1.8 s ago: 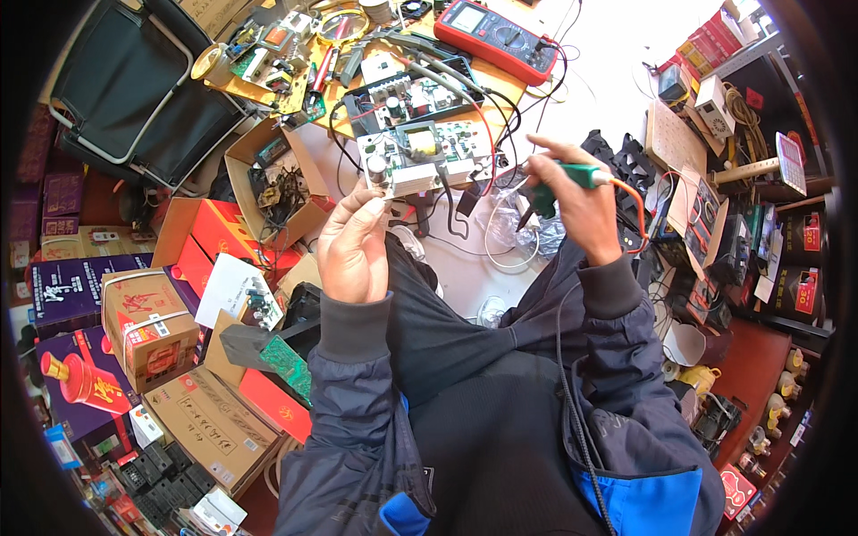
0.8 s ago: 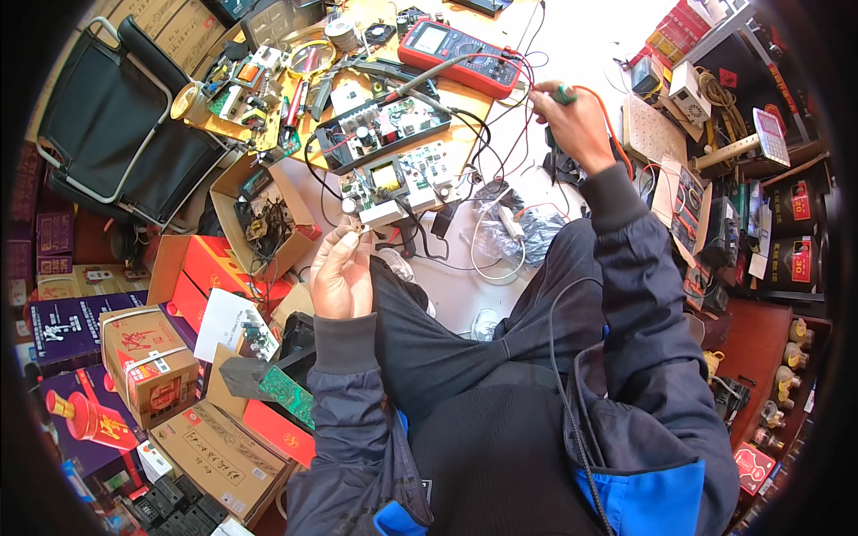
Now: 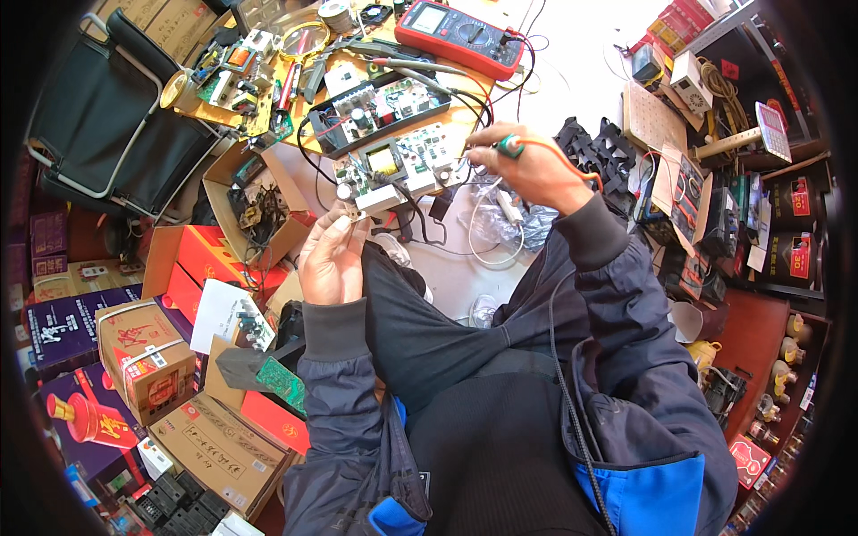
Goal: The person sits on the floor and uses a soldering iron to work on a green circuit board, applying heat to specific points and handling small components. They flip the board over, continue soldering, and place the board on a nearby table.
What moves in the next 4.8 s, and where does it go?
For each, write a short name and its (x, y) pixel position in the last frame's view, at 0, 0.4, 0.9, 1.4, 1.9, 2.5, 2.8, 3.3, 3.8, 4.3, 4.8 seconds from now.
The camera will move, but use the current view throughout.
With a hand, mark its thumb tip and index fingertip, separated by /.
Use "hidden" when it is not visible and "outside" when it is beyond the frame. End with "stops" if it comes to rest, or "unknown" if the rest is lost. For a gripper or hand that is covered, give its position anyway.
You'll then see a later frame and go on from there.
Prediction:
green circuit board with components: (399, 166) (400, 172) (397, 171) (402, 168) (421, 141) (424, 151) (423, 153) (421, 153) (415, 149) (421, 183) (421, 181)
green soldering iron with orange cord: (509, 149) (511, 140) (499, 157) (500, 142) (517, 137) (539, 148) (533, 156) (517, 164) (517, 175) (516, 211) (509, 213)
left hand: (338, 225)/(340, 212) (350, 233)/(351, 219) (355, 229)/(358, 217) (359, 222)/(361, 213) (371, 190)/(373, 180) (368, 209)/(369, 200) (352, 203)/(355, 193) (351, 195)/(355, 186) (352, 200)/(352, 187) (357, 224)/(357, 210) (355, 218)/(358, 204)
right hand: (477, 155)/(473, 142) (471, 146)/(472, 140) (455, 140)/(450, 131) (461, 124)/(465, 132) (489, 107)/(491, 108) (504, 135)/(503, 124) (509, 127)/(503, 121) (499, 113)/(499, 131) (505, 143)/(499, 141) (505, 188)/(499, 179) (506, 183)/(502, 176)

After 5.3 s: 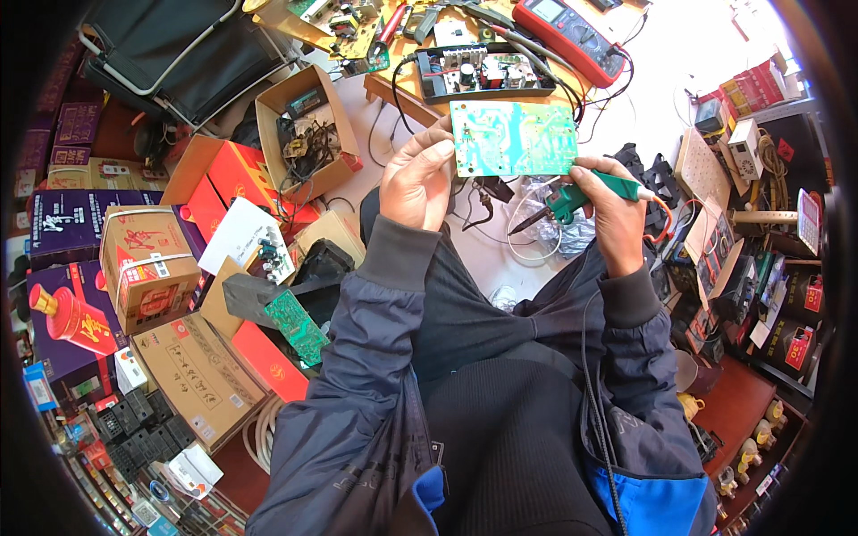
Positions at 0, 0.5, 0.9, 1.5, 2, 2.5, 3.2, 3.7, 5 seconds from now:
green circuit board with components: (513, 138) (514, 126) (539, 108) (567, 99) (528, 114) (512, 132) stops
green soldering iron with orange cord: (578, 196) (583, 188) (593, 184) (599, 184) (588, 190) (591, 192) (595, 191) (595, 193) (617, 228)
left hand: (443, 150)/(447, 139) (440, 143)/(447, 130) (474, 118)/(488, 99) (510, 106)/(526, 90) (452, 146)/(461, 129) (430, 156)/(437, 142) (427, 148)/(430, 137) (426, 158)/(428, 151) (437, 168)/(443, 164)
right hand: (581, 171)/(580, 162) (582, 172)/(582, 158) (598, 158)/(593, 150) (604, 157)/(597, 151) (591, 169)/(587, 160) (582, 175)/(579, 162) (577, 172)/(578, 157) (576, 175)/(578, 158) (633, 206)/(631, 187)

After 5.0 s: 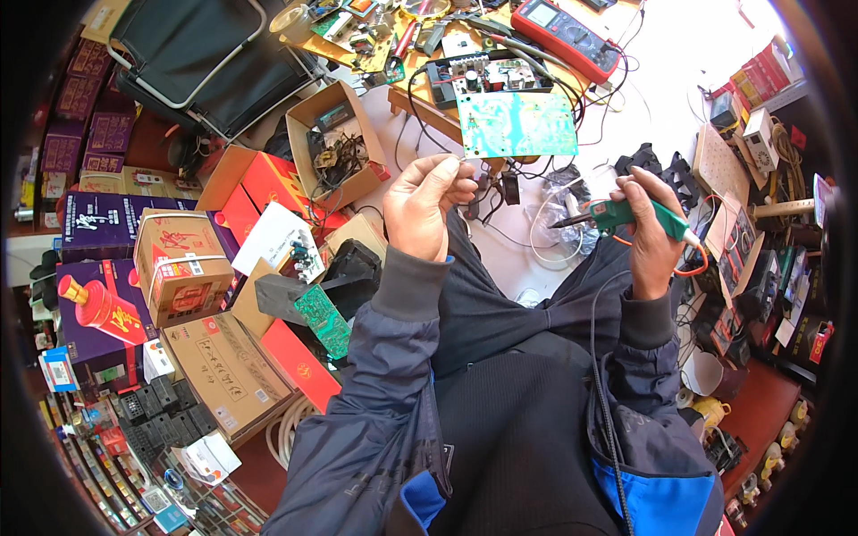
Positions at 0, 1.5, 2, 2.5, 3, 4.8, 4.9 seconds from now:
green soldering iron with orange cord: (619, 212) (542, 216) (562, 218) (569, 224) (572, 224) (561, 242) (560, 241)
tiny electronic component with wire leads: hidden (495, 184) hidden hidden hidden (520, 209) (519, 209)
left hand: (447, 163)/(453, 160) (484, 181)/(489, 184) (463, 137)/(462, 140) (464, 135)/(457, 140) (464, 133)/(458, 138) (508, 204)/(514, 205) (508, 204)/(513, 206)
right hand: (632, 188)/(629, 171) (510, 195)/(510, 181) (532, 199)/(531, 180) (539, 204)/(541, 186) (542, 205)/(544, 186) (528, 224)/(530, 208) (527, 224)/(529, 207)

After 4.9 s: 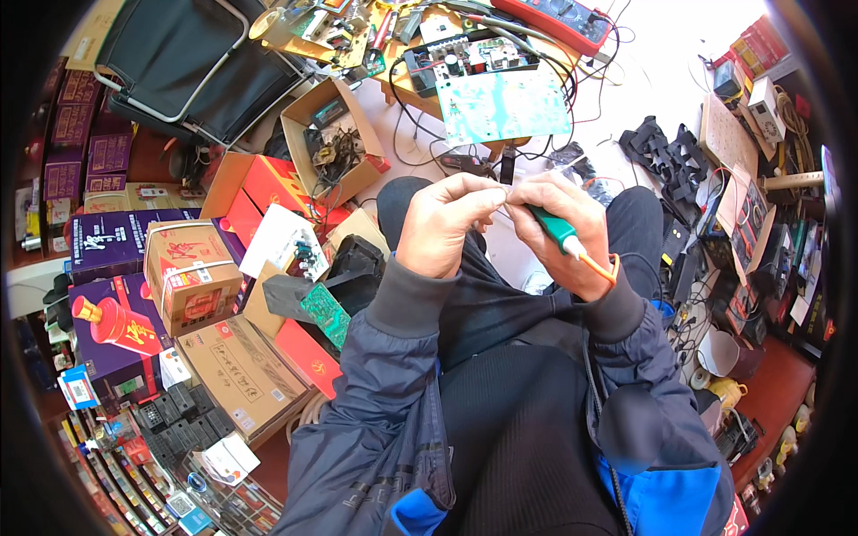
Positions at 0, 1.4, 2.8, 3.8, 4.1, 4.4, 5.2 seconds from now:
green soldering iron with orange cord: (554, 228) (538, 193) (544, 202) (560, 199) stops
tiny electronic component with wire leads: (508, 196) (482, 172) (499, 179) (509, 182) (510, 184) (506, 179) (509, 187)
left hand: (496, 191)/(503, 192) (473, 175)/(476, 180) (489, 184)/(491, 178) (501, 195)/(498, 182) (502, 196)/(499, 184) (493, 181)/(492, 175) (496, 182)/(503, 185)
right hand: (518, 211)/(518, 194) (501, 187)/(499, 161) (507, 193)/(512, 186) (520, 192)/(526, 181) (524, 194)/(527, 186) (523, 191)/(524, 179) (523, 195)/(525, 186)

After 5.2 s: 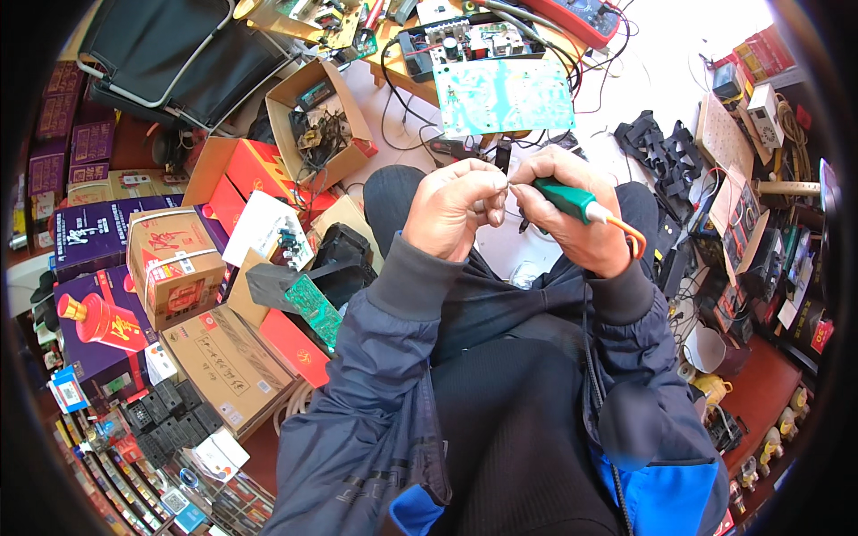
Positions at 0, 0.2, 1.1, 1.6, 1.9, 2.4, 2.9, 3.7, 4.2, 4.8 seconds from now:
green soldering iron with orange cord: (562, 198) (565, 201) (570, 201) (570, 201) (570, 192) (575, 193) (579, 194) (583, 195) (582, 197) (551, 225)
tiny electronic component with wire leads: (508, 184) (512, 187) (514, 196) (515, 197) (489, 175) hidden hidden hidden hidden (501, 203)
left hand: (495, 178)/(501, 180) (499, 177)/(506, 185) (501, 184)/(507, 196) (504, 186)/(510, 195) (475, 164)/(481, 170) (441, 103)/(438, 110) (445, 108)/(436, 114) (441, 107)/(434, 114) (454, 128)/(448, 131) (497, 207)/(490, 208)
right hand: (524, 192)/(526, 183) (528, 199)/(529, 188) (523, 206)/(518, 181) (524, 205)/(519, 181) (533, 193)/(527, 152) (544, 186)/(541, 155) (547, 185)/(545, 156) (549, 185)/(549, 159) (546, 189)/(551, 159) (513, 222)/(506, 195)

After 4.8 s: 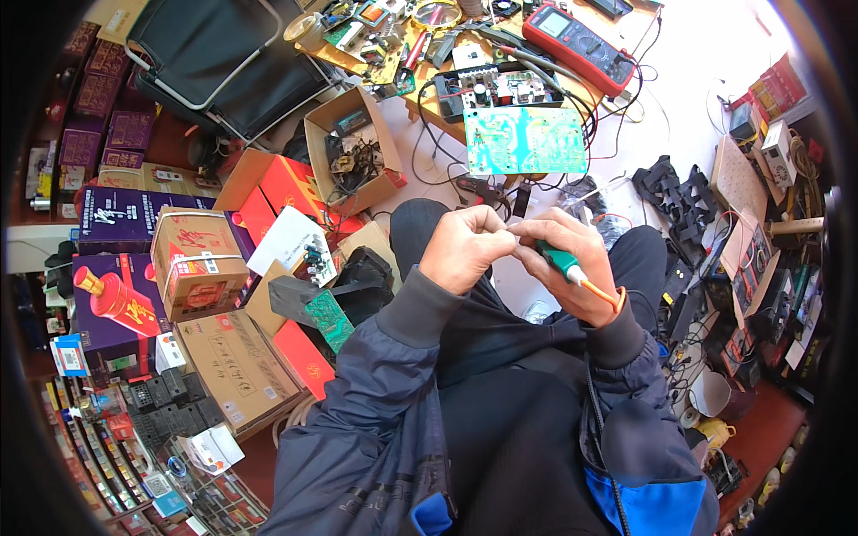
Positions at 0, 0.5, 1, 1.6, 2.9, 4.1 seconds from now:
green soldering iron with orange cord: (558, 259) (553, 253) (553, 250) (551, 250) (562, 245) (701, 203)
left hand: (511, 241)/(506, 242) (500, 230)/(504, 231) (500, 231)/(505, 228) (505, 227)/(509, 227) (512, 229)/(514, 223) (454, 49)/(451, 48)
right hand: (524, 254)/(519, 229) (517, 248)/(515, 228) (517, 246)/(511, 221) (518, 242)/(513, 219) (529, 234)/(531, 232) (735, 217)/(734, 191)

